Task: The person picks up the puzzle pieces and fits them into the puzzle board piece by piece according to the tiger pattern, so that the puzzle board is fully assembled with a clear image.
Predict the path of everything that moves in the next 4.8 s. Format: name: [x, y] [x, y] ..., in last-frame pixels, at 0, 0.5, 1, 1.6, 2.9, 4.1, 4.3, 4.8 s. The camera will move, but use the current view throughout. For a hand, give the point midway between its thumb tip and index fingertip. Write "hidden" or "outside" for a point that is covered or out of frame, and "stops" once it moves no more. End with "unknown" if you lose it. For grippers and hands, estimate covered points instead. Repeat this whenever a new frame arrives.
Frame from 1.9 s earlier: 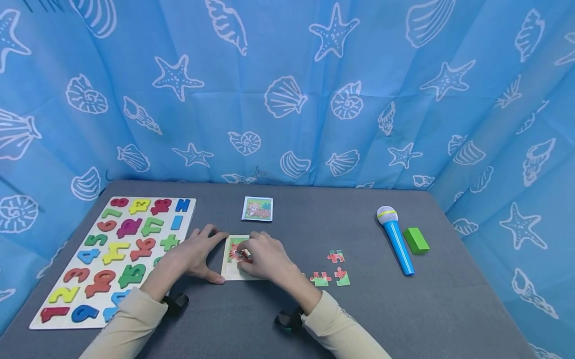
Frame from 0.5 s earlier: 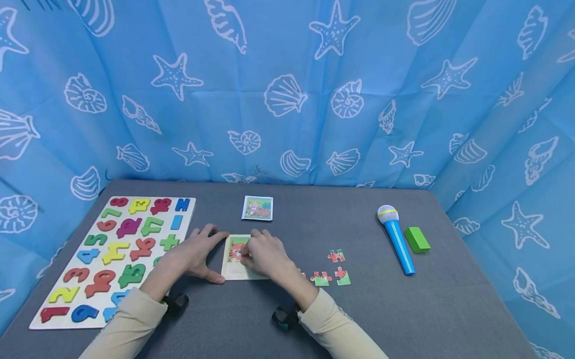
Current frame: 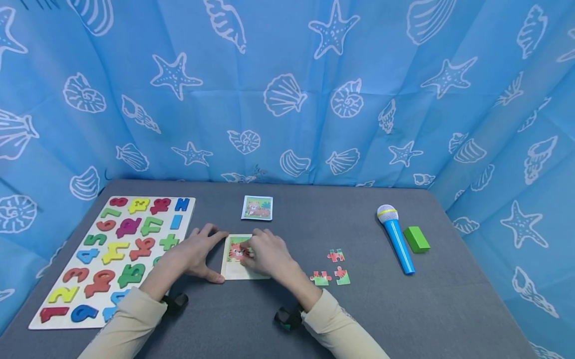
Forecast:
teal and orange edge puzzle piece: [336, 255] [336, 255] [336, 255] hidden [335, 255] [287, 250] [278, 251] [260, 255]
right hand: [246, 256] [246, 262] [252, 257] [298, 251] [335, 257] [287, 251] [277, 253] [259, 259]

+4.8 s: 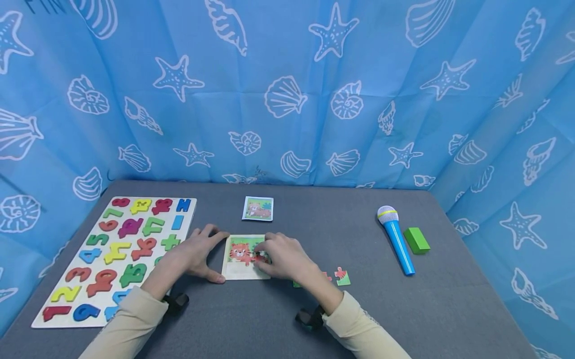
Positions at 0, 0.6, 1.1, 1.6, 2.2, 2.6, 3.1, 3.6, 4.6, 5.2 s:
right hand: [259, 259] [258, 256] [258, 257] [259, 257] [259, 257] [260, 256] [262, 255] [261, 256] [261, 255] [276, 256]

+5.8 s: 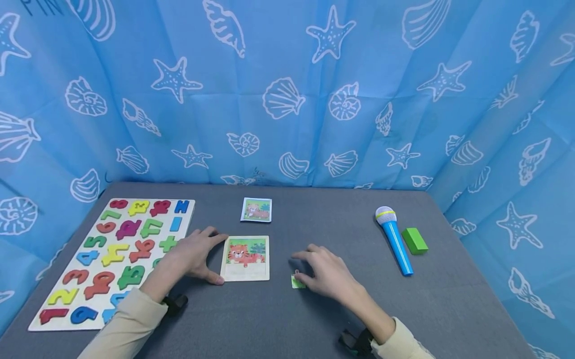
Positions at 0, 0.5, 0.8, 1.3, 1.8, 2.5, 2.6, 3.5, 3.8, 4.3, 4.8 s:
light green tiger-paw corner puzzle piece: [297, 280] [297, 279] [297, 279] [297, 279] [292, 277] [253, 272] [246, 272] [231, 269] stops
right hand: [298, 268] [297, 280] [297, 282] [297, 283] [291, 278] [252, 275] [245, 276] [231, 270] [234, 268] stops

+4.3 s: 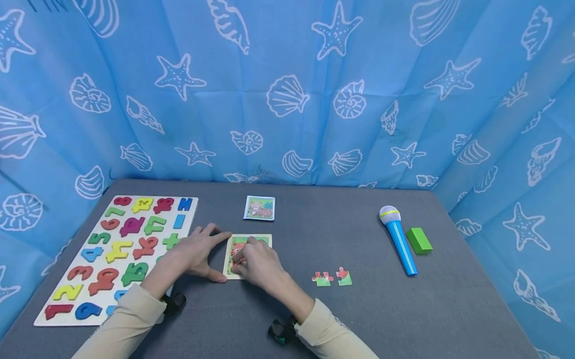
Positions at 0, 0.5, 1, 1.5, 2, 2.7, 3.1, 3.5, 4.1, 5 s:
orange and green tiger-legs edge puzzle piece: [323, 279] [323, 279] [323, 279] [322, 279] [321, 278] [322, 279] [321, 278] [315, 276] [285, 267] [246, 266]
right hand: [237, 268] [239, 269] [248, 270] [282, 276] [319, 277] [321, 283] [320, 280] [314, 277] [285, 268] [247, 270]

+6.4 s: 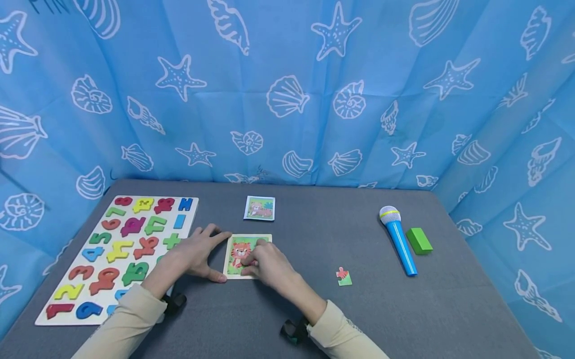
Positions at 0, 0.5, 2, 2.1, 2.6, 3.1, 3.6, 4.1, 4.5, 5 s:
green and orange corner puzzle piece: [343, 276] [343, 276] [343, 276] [343, 276] [343, 277] [343, 277] [339, 274] [315, 271] [290, 269] [270, 270]
right hand: [247, 269] [247, 269] [336, 268] [338, 273] [341, 282] [342, 281] [337, 279] [315, 274] [287, 274] [268, 276]

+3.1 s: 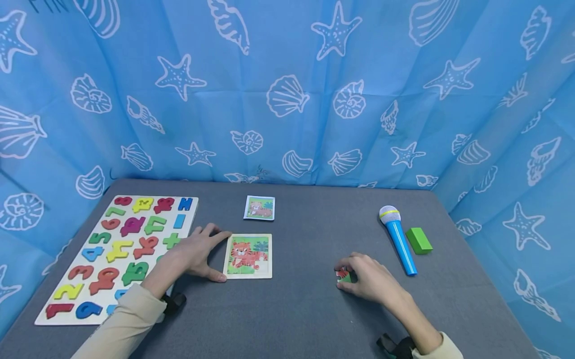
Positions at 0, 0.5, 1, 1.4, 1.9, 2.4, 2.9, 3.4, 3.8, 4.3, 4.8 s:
green and orange corner puzzle piece: [343, 276] [339, 274] [316, 271] [290, 269] [270, 269] [264, 268] stops
right hand: [342, 281] [337, 279] [315, 273] [287, 273] [268, 276] [261, 272] [259, 270] stops

